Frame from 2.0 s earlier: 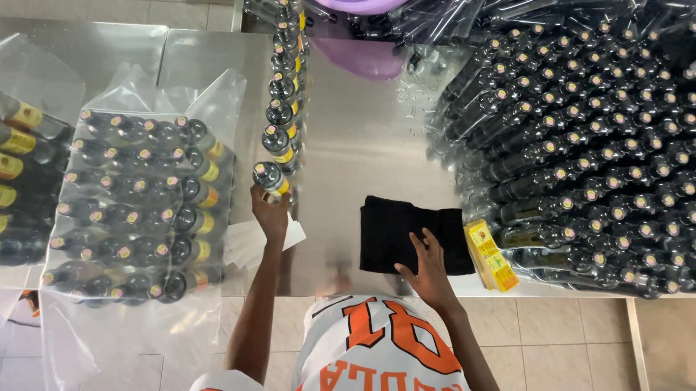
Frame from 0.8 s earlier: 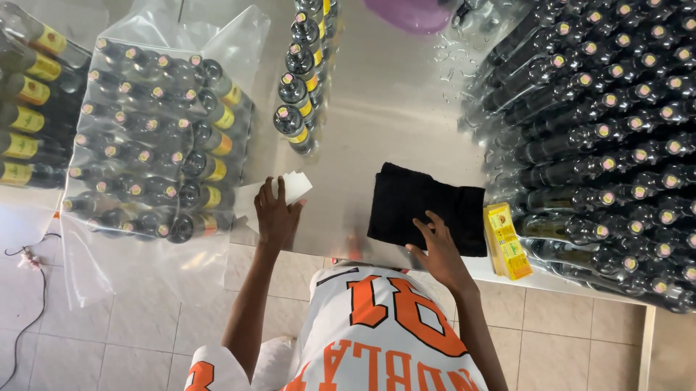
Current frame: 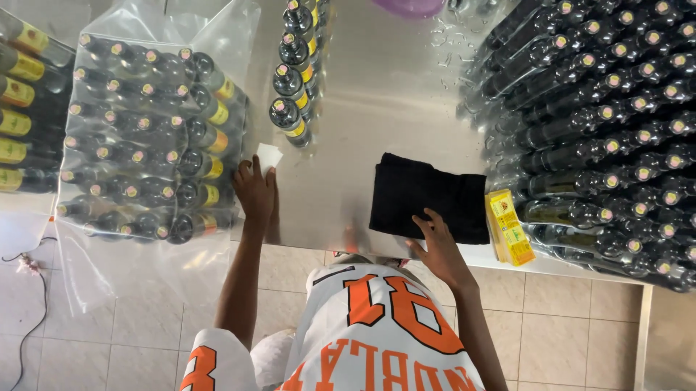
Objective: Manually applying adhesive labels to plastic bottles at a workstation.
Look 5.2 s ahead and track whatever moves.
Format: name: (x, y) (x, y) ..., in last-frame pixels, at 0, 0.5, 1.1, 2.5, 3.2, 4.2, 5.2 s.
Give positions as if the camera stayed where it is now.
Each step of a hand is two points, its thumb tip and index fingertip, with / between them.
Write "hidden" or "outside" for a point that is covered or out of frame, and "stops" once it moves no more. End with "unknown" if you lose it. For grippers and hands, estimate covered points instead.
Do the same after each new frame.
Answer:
stack of white backing papers: (263, 162) (256, 181) stops
clear plastic bottle with black cap: hidden hidden (517, 60) (438, 197) (431, 192) (425, 192) (417, 186)
left hand: (273, 167)/(255, 157) (392, 150)/(390, 136) (530, 76)/(516, 40) (428, 189)/(428, 188) (420, 194)/(421, 184) (412, 186)/(410, 178) (402, 199)/(406, 184)
right hand: (407, 244)/(413, 219) (443, 242)/(449, 218) (504, 279)/(509, 261) (425, 203)/(444, 187) (427, 198)/(443, 189) (431, 203)/(438, 189) (413, 204)/(431, 187)

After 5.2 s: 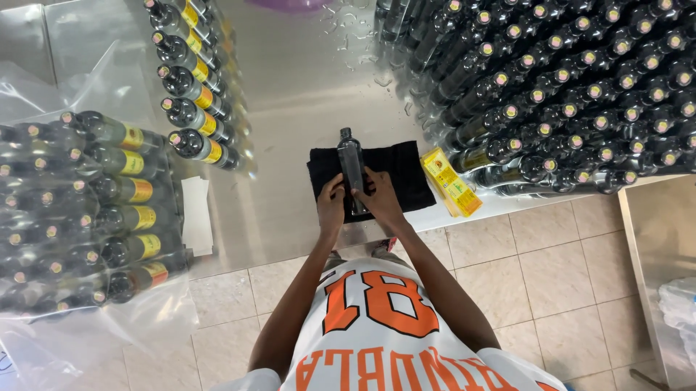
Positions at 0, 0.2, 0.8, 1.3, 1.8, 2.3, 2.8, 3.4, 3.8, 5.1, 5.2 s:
yellow adhesive label: hidden hidden hidden hidden hidden (443, 175) (444, 173) (363, 209) (354, 217) (416, 223) (415, 225)
white label backing strip: hidden hidden hidden hidden hidden hidden hidden (362, 210) (353, 218) (416, 223) (416, 226)
left hand: (342, 189)/(342, 173) (343, 189)/(342, 175) (384, 179)/(397, 173) (383, 165)/(396, 144) (415, 178)/(426, 178) (343, 180)/(324, 162) (341, 201)/(330, 179) (340, 200)/(340, 192) (337, 216)/(335, 209) (408, 208)/(401, 181) (415, 215)/(409, 186)
right hand: (351, 190)/(366, 168) (351, 190)/(367, 169) (402, 172)/(400, 141) (413, 193)/(406, 172) (438, 192)/(430, 148) (446, 197)/(451, 184) (449, 193)/(449, 190) (370, 208)/(367, 190) (345, 222)/(342, 199) (433, 218)/(429, 208) (425, 220)/(424, 215)

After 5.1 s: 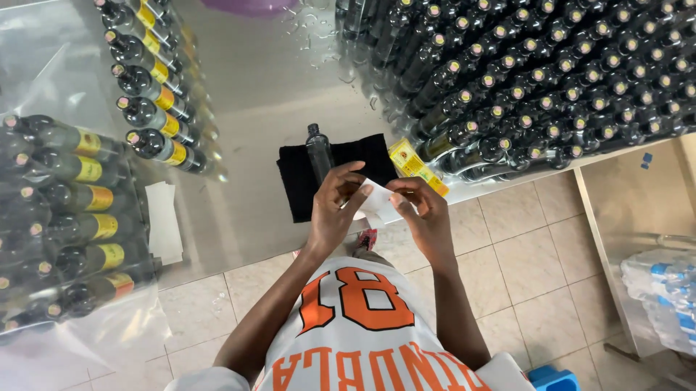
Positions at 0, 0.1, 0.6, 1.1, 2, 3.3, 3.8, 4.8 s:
yellow adhesive label: (377, 201) (377, 203) (387, 186) (368, 185) (372, 179) (330, 182) (327, 166) (327, 164)
white label backing strip: (377, 201) (377, 203) (379, 198) (338, 186) (164, 226) stops
left hand: (370, 188)/(360, 162) (377, 194)/(369, 166) (382, 202)/(383, 180) (323, 182)/(336, 183) (157, 255)/(158, 260) (317, 181)/(317, 187) (316, 167)/(312, 171) (315, 165)/(315, 173)
right hand: (393, 194)/(389, 187) (386, 198)/(385, 194) (376, 196)/(379, 192) (375, 190)/(373, 186) (404, 176)/(403, 171) (340, 177)/(346, 182) (333, 159)/(342, 166) (334, 157)/(341, 161)

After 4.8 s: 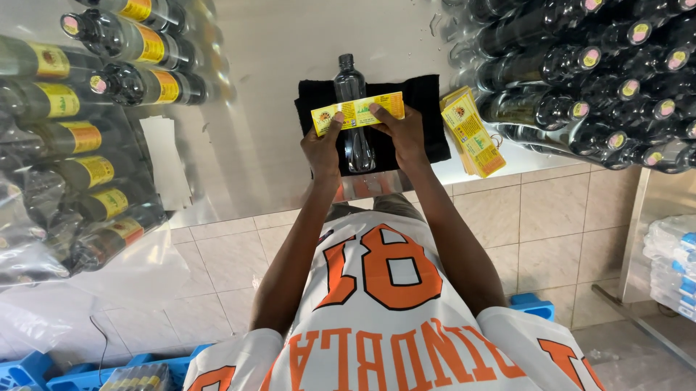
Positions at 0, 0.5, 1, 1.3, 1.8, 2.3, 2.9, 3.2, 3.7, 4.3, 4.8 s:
clear plastic bottle with black cap: (353, 113) (353, 113) (353, 113) (353, 113) (353, 113) (353, 113) (352, 116) (363, 119) (424, 141) (431, 156) (369, 190)
yellow adhesive label: (358, 113) (357, 114) (357, 115) (357, 115) (358, 116) (358, 116) (355, 116) (364, 121) (411, 157) (415, 179) (384, 194)
left hand: (343, 114)/(341, 122) (343, 115)/(340, 122) (343, 115)/(340, 124) (343, 114)/(340, 122) (343, 116)/(340, 123) (343, 117)/(340, 123) (343, 114)/(340, 120) (350, 121)/(347, 126) (402, 159)/(394, 144) (393, 188)/(398, 179) (332, 173)/(351, 163)
right hand: (368, 105)/(376, 107) (368, 107)/(376, 111) (367, 108)/(375, 112) (367, 108)/(375, 111) (368, 108)/(375, 111) (365, 108)/(374, 112) (359, 108)/(368, 111) (381, 132)/(386, 110) (375, 188)/(395, 132) (374, 188)/(398, 160) (368, 205)/(403, 176)

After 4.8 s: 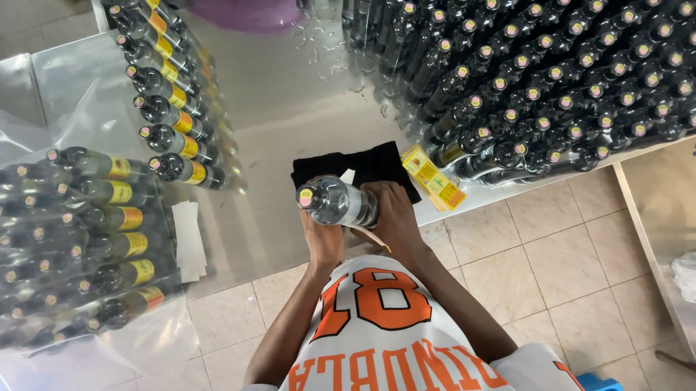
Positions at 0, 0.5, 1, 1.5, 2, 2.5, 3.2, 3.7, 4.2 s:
clear plastic bottle with black cap: (338, 203) (329, 208) (328, 208) (328, 191) (333, 180) (337, 178) (344, 175) stops
yellow adhesive label: (353, 211) (345, 212) (343, 215) (338, 204) (344, 184) (342, 184) (351, 186) stops
left hand: (312, 201)/(325, 192) (300, 206)/(339, 189) (298, 202)/(339, 194) (294, 177)/(326, 167) (332, 195)/(306, 163) (341, 197)/(301, 164) (354, 196)/(308, 159) (356, 189)/(309, 153) (350, 178)/(306, 145)
right hand: (342, 221)/(363, 193) (339, 225)/(357, 196) (336, 233)/(353, 202) (344, 245)/(339, 216) (342, 227)/(345, 208) (345, 228)/(357, 188) (355, 221)/(375, 183) (357, 214)/(380, 178) (360, 210)/(382, 176)

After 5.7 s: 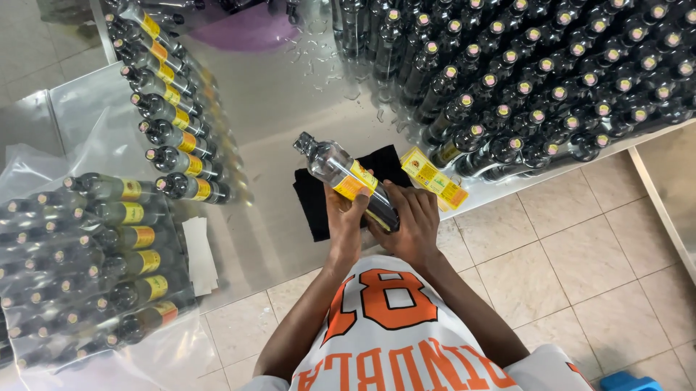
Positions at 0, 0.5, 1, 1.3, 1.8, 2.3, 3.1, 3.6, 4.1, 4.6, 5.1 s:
clear plastic bottle with black cap: (347, 180) (346, 182) (348, 179) (347, 179) (336, 183) (245, 230) (198, 212) stops
yellow adhesive label: (355, 181) (357, 183) (358, 180) (357, 180) (343, 187) (257, 226) (209, 213) stops
clear plastic bottle with black cap: hidden hidden hidden hidden hidden hidden hidden hidden (347, 14) (342, 114) (351, 186)
left hand: (373, 187)/(340, 158) (353, 180)/(333, 152) (358, 177)/(335, 153) (373, 183)/(348, 158) (369, 212)/(353, 175) (273, 231)/(242, 229) (225, 207)/(180, 212) (303, 149)/(262, 146) (360, 29)/(342, 15) (360, 116)/(335, 118) (360, 187)/(345, 188)
right hand: (363, 211)/(386, 182) (363, 211)/(383, 182) (366, 209)/(388, 179) (368, 208)/(388, 180) (354, 221)/(369, 182) (338, 235)/(338, 190) (355, 231)/(352, 201) (394, 209)/(395, 186) (432, 221)/(434, 202) (393, 174)/(397, 150) (349, 203)/(360, 186)

